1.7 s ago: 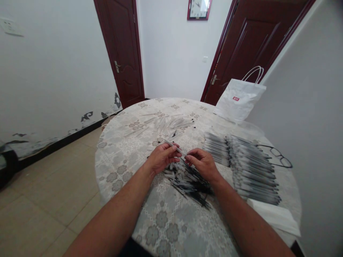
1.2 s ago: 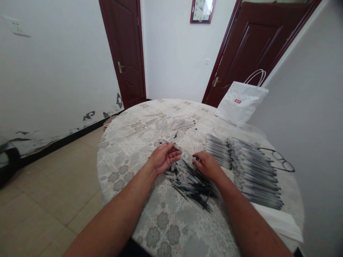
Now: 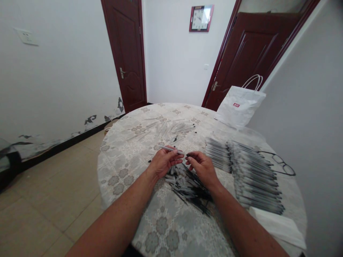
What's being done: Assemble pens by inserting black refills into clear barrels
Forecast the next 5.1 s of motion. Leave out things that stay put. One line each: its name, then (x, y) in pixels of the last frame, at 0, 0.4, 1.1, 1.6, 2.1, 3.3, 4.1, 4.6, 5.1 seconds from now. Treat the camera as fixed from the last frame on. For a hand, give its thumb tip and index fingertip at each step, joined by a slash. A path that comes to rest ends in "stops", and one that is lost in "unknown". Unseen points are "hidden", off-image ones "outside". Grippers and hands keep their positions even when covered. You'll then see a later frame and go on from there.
clear pen barrel with refill: (173, 150) (175, 152) (175, 151) (174, 152) (175, 152) (174, 152) (186, 151) (186, 154) (177, 156)
left hand: (178, 151)/(176, 150) (180, 153)/(178, 152) (180, 153)/(179, 152) (182, 154)/(180, 154) (182, 156)/(181, 155) (183, 156)/(182, 156) (170, 170)/(170, 167) (167, 165)/(169, 163) (160, 153)/(160, 151)
right hand: (189, 158)/(188, 156) (188, 158)/(188, 157) (192, 157)/(189, 158) (191, 158)/(189, 163) (190, 160)/(189, 164) (188, 163)/(186, 161) (195, 158)/(192, 155) (195, 159)/(192, 156) (193, 160)/(190, 158)

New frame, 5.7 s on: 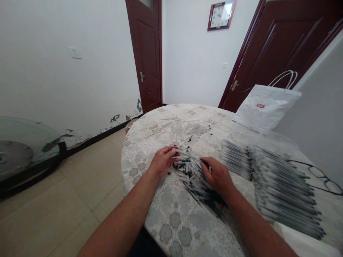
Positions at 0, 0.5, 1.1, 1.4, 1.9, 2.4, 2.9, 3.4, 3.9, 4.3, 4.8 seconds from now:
clear pen barrel with refill: (189, 156) (188, 158) (191, 159) (196, 163) (234, 168) (232, 170) (230, 168) hidden hidden hidden hidden
left hand: (177, 151)/(178, 149) (177, 150)/(178, 148) (180, 151)/(182, 149) (192, 161)/(192, 157) (181, 152)/(180, 151) (177, 150)/(177, 149) (175, 151)/(175, 150) (169, 149)/(170, 145) (167, 150)/(168, 147) (179, 156)/(181, 152) (191, 142)/(189, 141)
right hand: (202, 165)/(199, 161) (199, 166)/(198, 167) (199, 164)/(200, 169) (200, 168)/(199, 166) (234, 172)/(232, 171) (235, 174)/(232, 172) (235, 171)/(234, 171) (219, 179)/(219, 179) (216, 177)/(217, 178) (217, 165)/(217, 166) (218, 159)/(214, 152)

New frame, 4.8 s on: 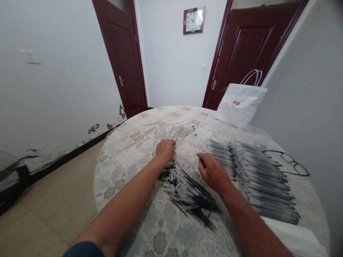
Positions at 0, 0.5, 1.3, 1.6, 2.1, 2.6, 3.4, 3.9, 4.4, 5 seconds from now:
clear pen barrel: hidden hidden (166, 160) (166, 161) (177, 167) (155, 153) (139, 155) (153, 156) (166, 162) (167, 163)
black pen refill: (202, 161) (202, 160) (192, 160) (188, 163) hidden hidden hidden hidden hidden hidden
left hand: (175, 147)/(173, 146) (172, 147)/(172, 146) (169, 162)/(169, 160) (171, 163)/(170, 161) (180, 170)/(180, 166) (153, 152)/(155, 153) (144, 151)/(145, 153) (161, 157)/(161, 155) (173, 164)/(173, 162) (173, 165)/(174, 162)
right hand: (201, 163)/(197, 156) (201, 162)/(196, 155) (195, 161)/(194, 160) (189, 165)/(189, 162) (191, 163)/(183, 156) (181, 179)/(177, 180) (155, 188)/(154, 188) (182, 164)/(182, 160) (184, 168)/(186, 166) (183, 169)/(185, 167)

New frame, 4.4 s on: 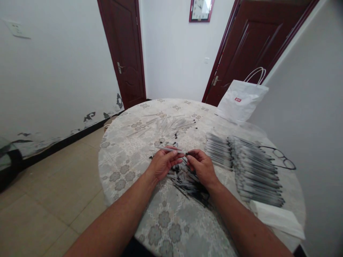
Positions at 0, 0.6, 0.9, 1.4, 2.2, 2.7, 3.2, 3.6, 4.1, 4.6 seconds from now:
left hand: (178, 152)/(177, 150) (178, 153)/(178, 151) (179, 153)/(178, 151) (179, 154)/(179, 152) (181, 155)/(181, 154) (181, 157)/(181, 154) (181, 157)/(181, 155) (181, 157)/(181, 155) (182, 158)/(182, 156) (184, 159)/(184, 158)
right hand: (188, 156)/(189, 154) (187, 157)/(188, 155) (187, 157)/(188, 155) (187, 158)/(187, 156) (188, 159)/(188, 158) (188, 161)/(188, 160) (188, 161)/(189, 160) (189, 160)/(189, 163) (189, 159)/(189, 168) (186, 162)/(186, 164)

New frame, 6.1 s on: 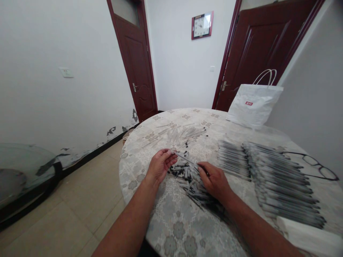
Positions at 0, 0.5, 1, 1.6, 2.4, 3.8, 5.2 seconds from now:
clear pen barrel: (186, 159) (186, 160) (186, 162) (187, 164) (232, 171) hidden hidden
left hand: (172, 152)/(170, 151) (171, 153)/(169, 153) (174, 154)/(172, 155) (176, 155)/(174, 156) (174, 155)/(175, 157) (171, 153)/(171, 152) (173, 136)/(172, 135)
right hand: (201, 170)/(196, 166) (200, 171)/(196, 167) (197, 172)/(194, 169) (196, 170)/(199, 175) (232, 173)/(231, 173) (215, 168)/(215, 168) (203, 176)/(205, 176)

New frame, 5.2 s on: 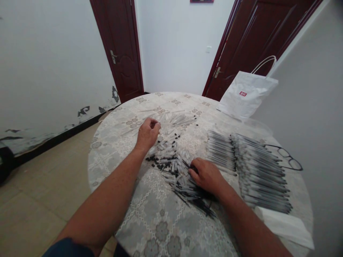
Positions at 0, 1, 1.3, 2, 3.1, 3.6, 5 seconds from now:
clear pen barrel: (155, 127) (168, 139) (172, 141) (177, 158) (179, 132) (169, 128) (173, 136)
black pen refill: (188, 166) (201, 149) (200, 148) hidden hidden hidden hidden
left hand: (160, 124)/(158, 124) (172, 139)/(171, 137) (174, 140)/(172, 139) (183, 162)/(184, 160) (169, 137)/(170, 139) (159, 132)/(159, 132) (165, 129)/(165, 133)
right hand: (191, 170)/(193, 169) (207, 151)/(211, 151) (206, 151)/(209, 150) (207, 155)/(210, 146) (190, 164)/(187, 161) (191, 162)/(187, 159) (182, 137)/(182, 137)

